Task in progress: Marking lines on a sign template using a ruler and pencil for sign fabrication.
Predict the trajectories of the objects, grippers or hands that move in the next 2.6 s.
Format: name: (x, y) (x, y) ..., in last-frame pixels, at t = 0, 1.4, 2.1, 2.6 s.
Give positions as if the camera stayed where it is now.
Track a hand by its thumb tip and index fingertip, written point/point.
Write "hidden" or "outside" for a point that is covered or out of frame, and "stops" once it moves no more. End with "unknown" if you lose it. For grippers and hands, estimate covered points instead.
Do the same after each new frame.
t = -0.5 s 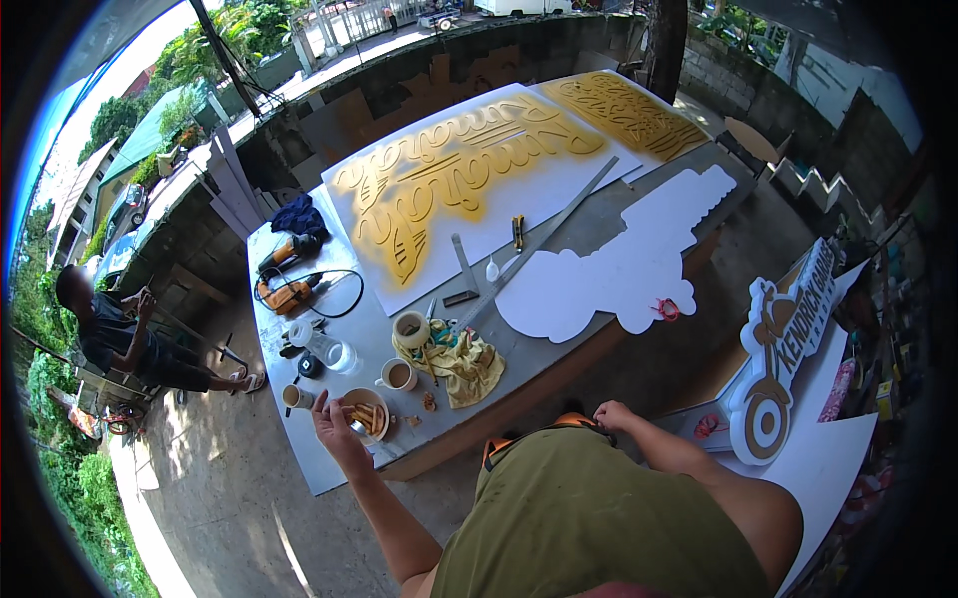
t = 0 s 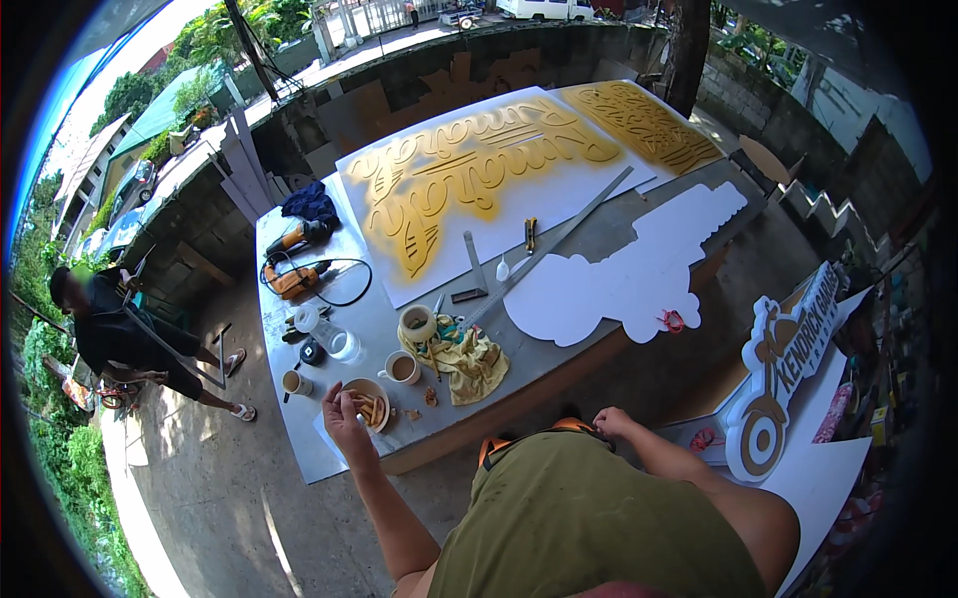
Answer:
left hand: (343, 394)/(340, 383) (287, 442)/(277, 430) (280, 452)/(273, 449) (246, 363)/(260, 360)
right hand: (595, 423)/(594, 424) (591, 419)/(589, 421) (594, 418)/(592, 420) (578, 405)/(575, 406)

